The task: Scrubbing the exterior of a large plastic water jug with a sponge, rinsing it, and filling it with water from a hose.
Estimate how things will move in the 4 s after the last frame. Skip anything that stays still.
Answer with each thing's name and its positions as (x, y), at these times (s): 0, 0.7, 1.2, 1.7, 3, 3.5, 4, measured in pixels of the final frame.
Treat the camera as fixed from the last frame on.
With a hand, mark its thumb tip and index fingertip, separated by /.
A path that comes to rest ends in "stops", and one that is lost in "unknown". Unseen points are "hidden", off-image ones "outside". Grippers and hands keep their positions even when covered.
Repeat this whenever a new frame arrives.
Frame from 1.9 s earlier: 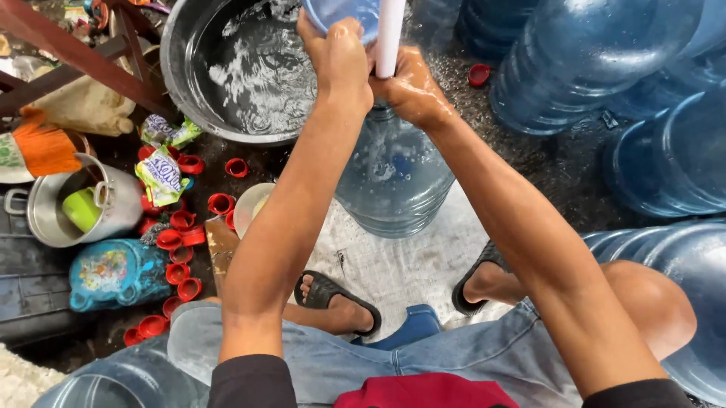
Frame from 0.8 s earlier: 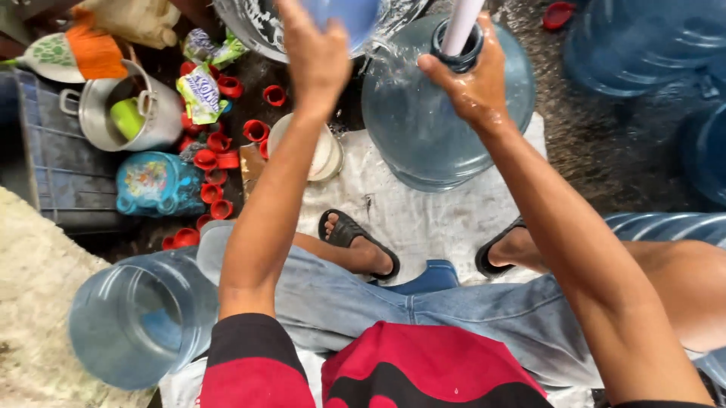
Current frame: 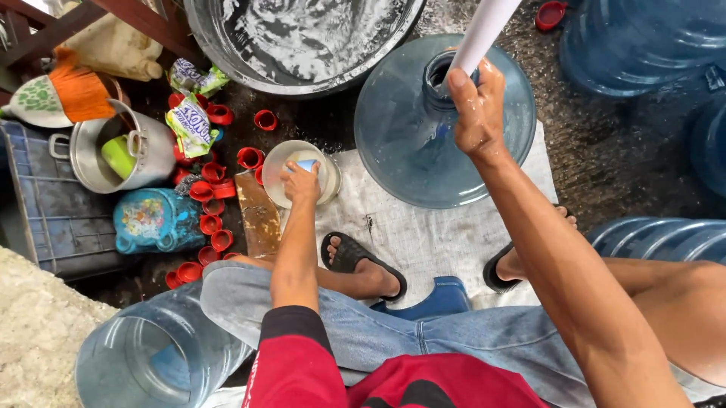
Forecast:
small blue plastic cup: (302, 168) (304, 117) (409, 59) (423, 58) (420, 43) (417, 39) (361, 47)
long white pipe-handled brush: (479, 40) (485, 67) (487, 58) (497, 64) (495, 51) stops
left hand: (315, 160)/(288, 164) (271, 108)/(310, 126) (389, 23)/(367, 35) (415, 24)/(379, 20) (422, 13)/outside (447, 29)/outside (315, 34)/(352, 52)
right hand: (454, 70)/(457, 94) (464, 81)/(462, 95) (480, 79)/(455, 97) (489, 86)/(459, 102) (438, 124)/(470, 46) (435, 123)/(468, 47) (425, 117)/(465, 47)

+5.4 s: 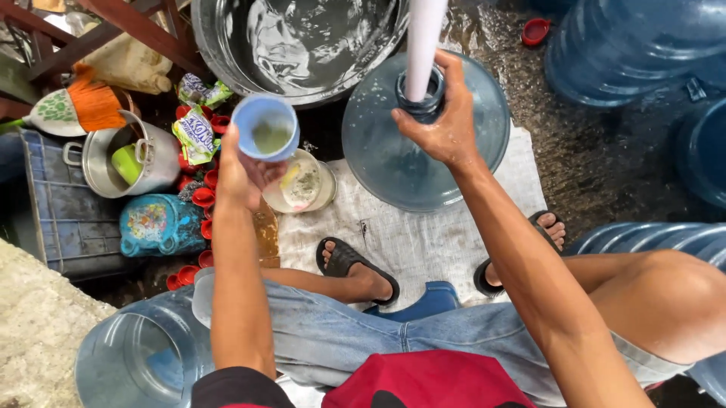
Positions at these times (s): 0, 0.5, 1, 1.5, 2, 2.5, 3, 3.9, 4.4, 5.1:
small blue plastic cup: (265, 129) (366, 29) (393, 41) (394, 35) (401, 32) (372, 34) (317, 51) outside (497, 2) (475, 7)
large translucent blue water jug: (425, 131) (425, 131) (425, 131) (425, 131) (425, 131) (427, 131) (468, 105) (476, 120) (467, 125) (469, 124)
long white pipe-handled brush: (423, 48) (423, 48) (423, 48) (423, 48) (423, 48) (423, 48) outside (521, 10) (521, 24) (514, 34)
left hand: (232, 129)/(267, 131) (330, 24)/(323, 4) (369, 38)/outside (378, 46)/outside (394, 54)/outside (346, 53)/(329, 8) (320, 45)/(290, 45) (443, 13)/(440, 3) outside outside
right hand: (395, 109)/(423, 56) (402, 118)/(424, 58) (402, 116)/(430, 57) (404, 115)/(430, 57) (404, 116)/(429, 58) (397, 109)/(419, 71) (450, 75)/(460, 40) (449, 66)/(470, 42) (469, 92)/(483, 54) (452, 57)/(477, 32)

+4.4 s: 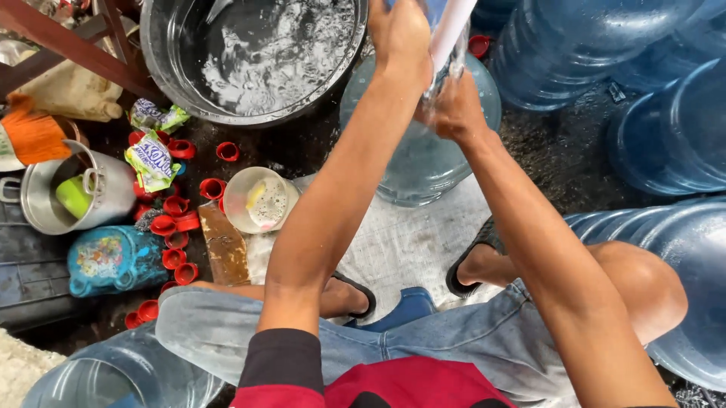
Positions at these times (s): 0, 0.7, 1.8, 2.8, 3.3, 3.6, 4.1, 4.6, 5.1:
small blue plastic cup: (429, 14) (410, 19) (186, 27) stops
large translucent blue water jug: (421, 130) (421, 129) (429, 141) (403, 154) (401, 144) (399, 142) (411, 149) (411, 145) (400, 139)
long white pipe-handled brush: (451, 32) (441, 37) hidden hidden hidden (399, 41) (384, 27) (373, 28) (411, 31)
left hand: outside outside (465, 64)/(498, 6) (433, 104)/(394, 74) (433, 111)/(403, 73) (430, 107)/(406, 90) (427, 116)/(407, 113) (432, 115)/(414, 110) (427, 107)/(404, 87)
right hand: (418, 98)/(427, 63) (397, 65)/(417, 42) (395, 94)/(412, 78) (405, 51)/(406, 71) (393, 58)/(393, 64) (366, 35)/(398, 71) (355, 33)/(383, 52) (350, 30)/(381, 47) (367, 47)/(384, 65)

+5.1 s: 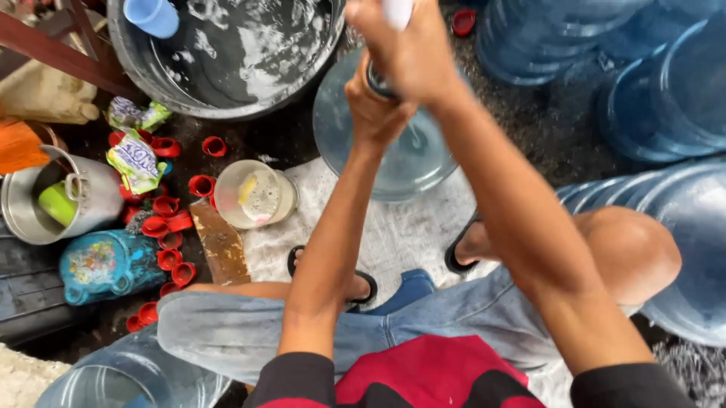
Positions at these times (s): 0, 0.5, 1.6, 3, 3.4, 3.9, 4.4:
large translucent blue water jug: (391, 127) (401, 131) (412, 119) (403, 137) (428, 127) (419, 126) (398, 101)
long white pipe-handled brush: (397, 14) hidden outside outside outside outside (325, 265)
left hand: (416, 92)/(392, 73) (424, 93)/(401, 79) (424, 87)/(406, 86) (430, 87)/(398, 61) (428, 120)/(392, 67) (430, 53)/(406, 72) (357, 181)/(343, 198)

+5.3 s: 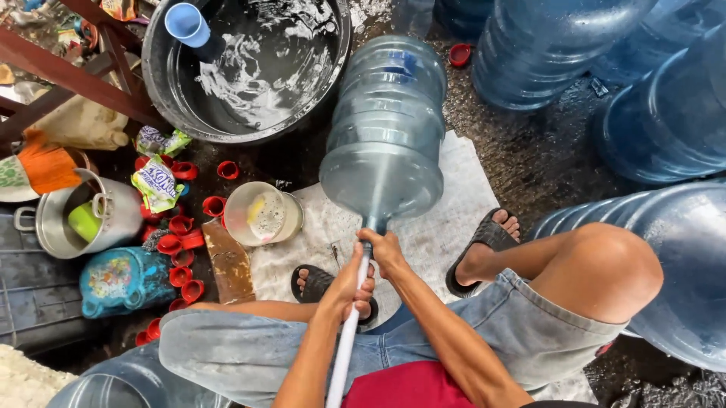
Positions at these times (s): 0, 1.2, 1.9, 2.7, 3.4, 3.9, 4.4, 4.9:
large translucent blue water jug: (386, 130) (389, 116) stops
long white pipe-handled brush: (355, 308) (371, 299) (369, 296) (367, 302) (365, 299) (367, 294) stops
left hand: (357, 242)/(376, 273) (385, 269)/(385, 272) (385, 249)/(383, 252) (372, 241)/(377, 264) (390, 259)/(376, 266) (390, 262)/(378, 265) stops
right hand: (358, 232)/(365, 240) (374, 218)/(370, 217) (370, 212)/(370, 214) (364, 211)/(363, 219) (365, 210)/(365, 218) (366, 209)/(365, 218) (368, 209)/(365, 216) (373, 206)/(370, 211)

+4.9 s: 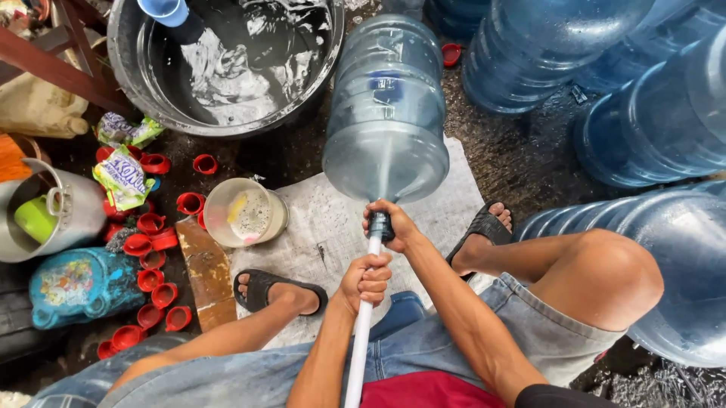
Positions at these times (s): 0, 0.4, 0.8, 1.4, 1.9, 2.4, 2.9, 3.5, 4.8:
large translucent blue water jug: (387, 111) (385, 115) (387, 114) (406, 117) (390, 114) (388, 118) (390, 117) (387, 117) (382, 117)
left hand: (382, 265)/(372, 270) (386, 259)/(373, 265) (384, 258)/(373, 264) (400, 260)/(387, 265) (387, 262)/(373, 270) (390, 263)/(375, 269) (388, 263)/(373, 270) (387, 263)/(371, 268) (379, 281)/(364, 279)
right hand: (369, 207)/(365, 212) (369, 209)/(363, 211) (365, 219)/(364, 217) (383, 220)/(375, 215) (369, 220)/(365, 214) (362, 222)/(366, 221) (366, 218)/(362, 215) (358, 219)/(363, 222) (352, 212)/(354, 219)

